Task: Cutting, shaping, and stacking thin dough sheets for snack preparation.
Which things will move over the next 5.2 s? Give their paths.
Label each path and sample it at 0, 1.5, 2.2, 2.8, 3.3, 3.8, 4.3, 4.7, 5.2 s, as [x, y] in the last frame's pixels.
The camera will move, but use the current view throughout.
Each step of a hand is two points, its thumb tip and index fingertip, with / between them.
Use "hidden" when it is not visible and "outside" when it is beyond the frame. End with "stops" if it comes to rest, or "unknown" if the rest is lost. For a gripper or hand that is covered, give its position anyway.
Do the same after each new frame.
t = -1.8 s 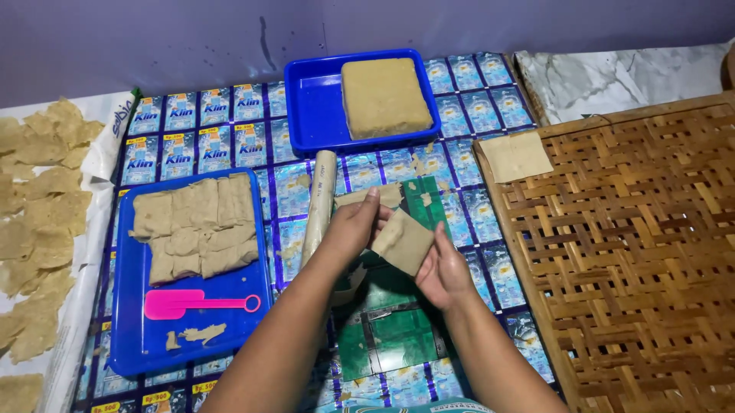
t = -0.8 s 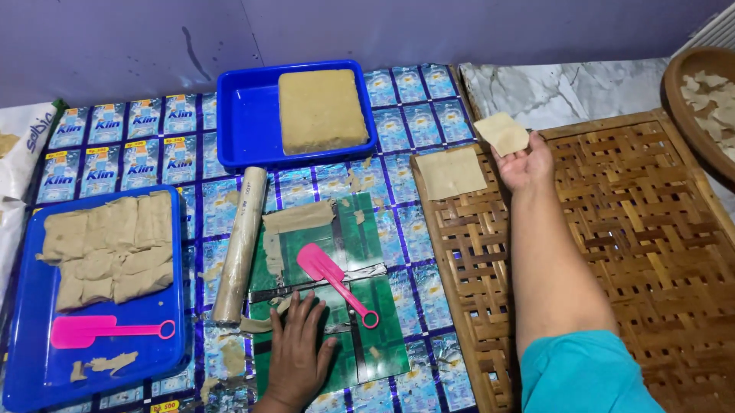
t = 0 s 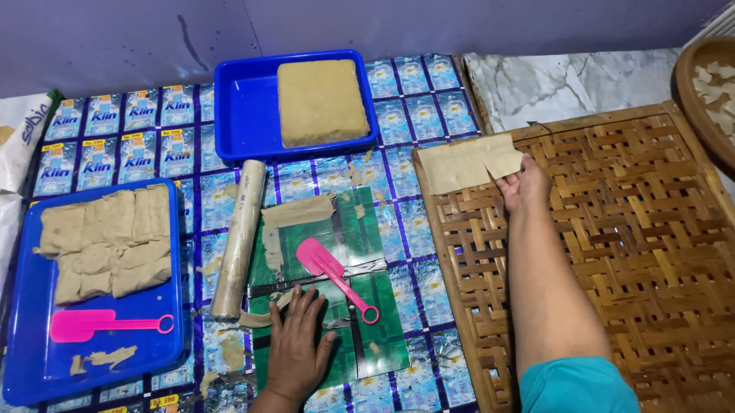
pink plastic spatula: [334, 276] [329, 281] [306, 296] [312, 244] [324, 255] [318, 286] stops
pale pipe rolling pin: [239, 239] [229, 241] [224, 239] [219, 241] [224, 236] [213, 225] stops
left hand: [335, 332]/[322, 297] [236, 299]/[238, 280] [229, 297]/[234, 278] [231, 300]/[237, 279] [234, 302]/[241, 277] [307, 245]/[289, 206] [298, 229]/[292, 207] [300, 245]/[293, 232] [297, 234]/[305, 218]
right hand: [528, 156]/[515, 152] [353, 295]/[339, 276] [344, 291]/[320, 285] [332, 246]/[332, 243] [354, 256]/[356, 252] [317, 248]/[312, 198] [327, 224]/[324, 200] [326, 236]/[330, 232] [322, 232]/[322, 230]

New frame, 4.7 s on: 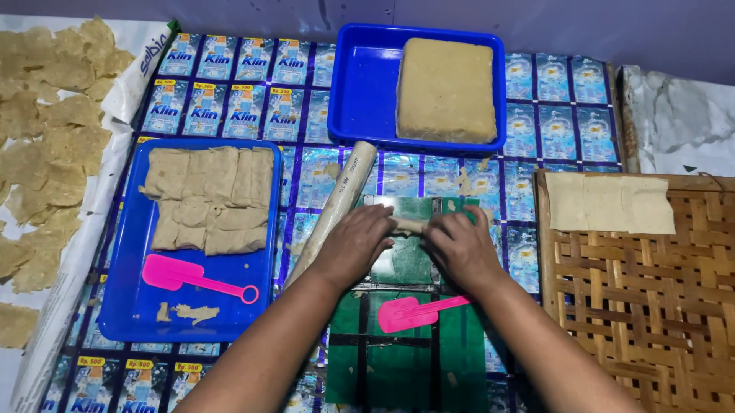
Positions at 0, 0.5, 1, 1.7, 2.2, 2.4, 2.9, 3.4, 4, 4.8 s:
pale pipe rolling pin: [333, 212] [333, 212] [333, 212] [386, 230] [399, 218] [401, 221] [402, 215] [400, 213] [399, 237] [398, 240]
ragged piece of dough: [408, 225] [411, 224] [407, 222] [392, 242] stops
left hand: [395, 243]/[389, 227] [393, 231]/[407, 216] [377, 246]/[401, 218] [358, 272]/[358, 230] [370, 203]/[356, 205] [365, 206]/[357, 209] [364, 188]/[355, 197] [362, 190]/[360, 165] [369, 228]/[363, 201] [363, 185]/[348, 161]
right hand: [423, 239]/[428, 235] [418, 233]/[418, 230] [427, 237]/[419, 233] [411, 219]/[419, 190] [431, 199]/[443, 205] [434, 203]/[446, 209] [438, 191]/[446, 192] [437, 192]/[435, 165] [433, 225]/[446, 191] [424, 182]/[439, 155]

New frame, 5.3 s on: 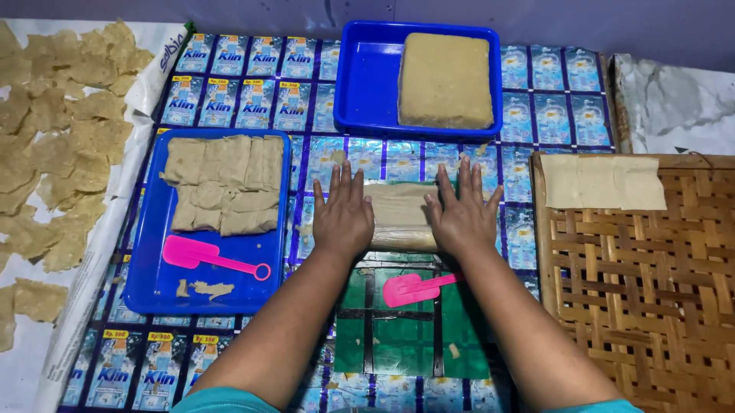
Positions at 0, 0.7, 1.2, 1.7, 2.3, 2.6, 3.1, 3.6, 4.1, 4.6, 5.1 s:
pink plastic spatula: [432, 285] [432, 285] [432, 285] [432, 285] [432, 285] [432, 285] [432, 285] [429, 314] [481, 279] [481, 264] [475, 263]
pale pipe rolling pin: [404, 239] [398, 273] [402, 257] [399, 224] [405, 212] [405, 242] [409, 265] [351, 220] [331, 230] stops
left hand: [367, 198]/[359, 172] [369, 273]/[358, 239] [374, 264]/[365, 228] [361, 195]/[355, 169] [368, 187]/[361, 158] [368, 245]/[362, 214] [389, 280]/[377, 245] [342, 264]/[320, 249] [338, 290]/[331, 250] [334, 292]/[334, 258] [333, 292]/[334, 260]
right hand: [428, 194]/[442, 167] [424, 271]/[441, 233] [430, 273]/[441, 236] [431, 197]/[434, 172] [434, 189]/[439, 161] [431, 244]/[448, 209] [434, 286]/[447, 246] [428, 326]/[427, 310] [470, 284]/[474, 280] [474, 268]/[474, 265] [463, 265]/[467, 267]

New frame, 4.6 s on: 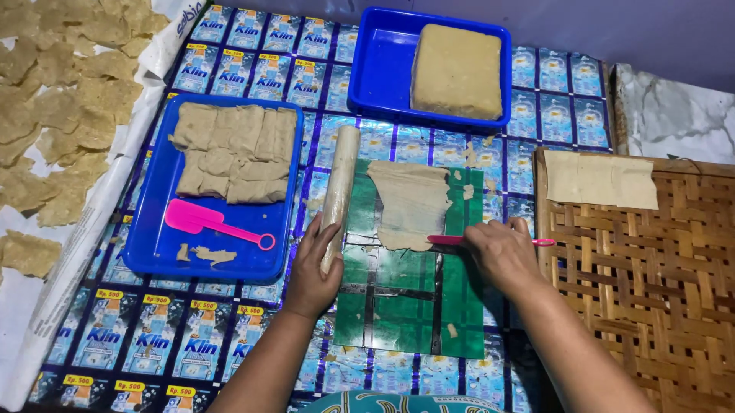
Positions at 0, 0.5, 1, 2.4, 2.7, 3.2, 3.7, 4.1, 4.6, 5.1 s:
pink plastic spatula: [477, 241] [472, 240] [449, 235] [486, 200] [477, 197] [446, 196] [451, 191] [478, 257] [446, 278] [444, 244]
right hand: [470, 244]/[470, 242] [460, 241]/[464, 242] [438, 236]/[441, 236] [477, 204]/[479, 203] [469, 197]/[468, 199] [434, 199]/[437, 197] [438, 188]/[436, 182] [464, 252]/[480, 246] [441, 267]/[451, 263] [441, 234]/[452, 228]

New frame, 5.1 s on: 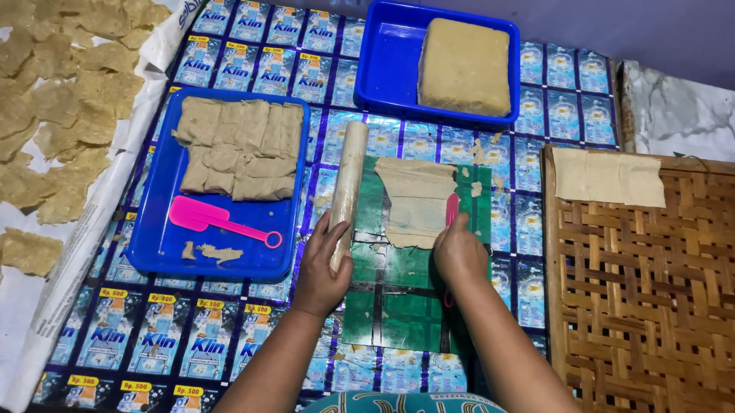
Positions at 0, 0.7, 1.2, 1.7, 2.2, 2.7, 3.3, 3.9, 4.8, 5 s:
pink plastic spatula: [450, 239] [402, 233] [397, 248] [401, 232] [396, 246] [399, 277] [419, 283] [405, 272] [459, 238] [444, 235]
curled dough trimming: hidden hidden hidden hidden hidden hidden [383, 244] [364, 256] stops
right hand: [448, 229]/[459, 223] [399, 224]/[407, 222] [393, 239]/[400, 238] [397, 221]/[406, 222] [395, 237]/[403, 235] [394, 269]/[402, 264] [414, 282]/[417, 273] [401, 272]/[407, 268] [457, 243]/[460, 243] [443, 239]/[444, 237]

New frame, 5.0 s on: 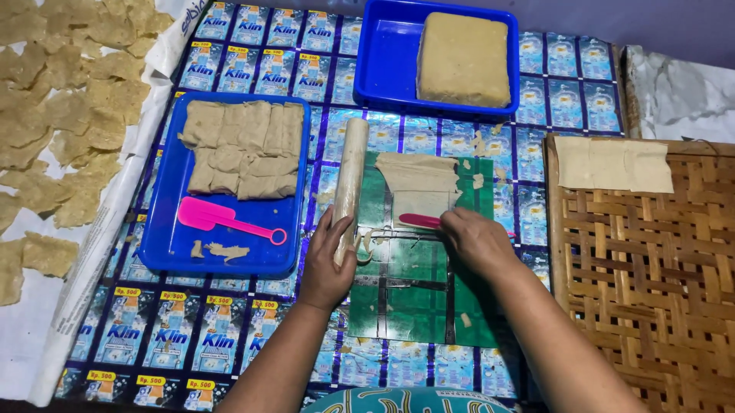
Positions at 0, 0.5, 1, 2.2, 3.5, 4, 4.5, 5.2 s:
pink plastic spatula: [448, 226] [440, 225] [433, 267] [478, 250] [472, 228] [461, 271] [479, 238] [472, 227]
left hand: [350, 249]/[353, 218] [350, 250]/[353, 217] [351, 250]/[354, 219] [349, 251]/[352, 219] [353, 254]/[356, 223] [353, 254]/[354, 220] [387, 241]/[399, 220] [416, 199]/[427, 192]
right hand: [447, 231]/[448, 229] [437, 227]/[438, 227] [432, 271]/[425, 264] [463, 252]/[467, 255] [471, 234]/[471, 233] [460, 278]/[458, 275] [478, 233]/[479, 242] [471, 219]/[469, 233]

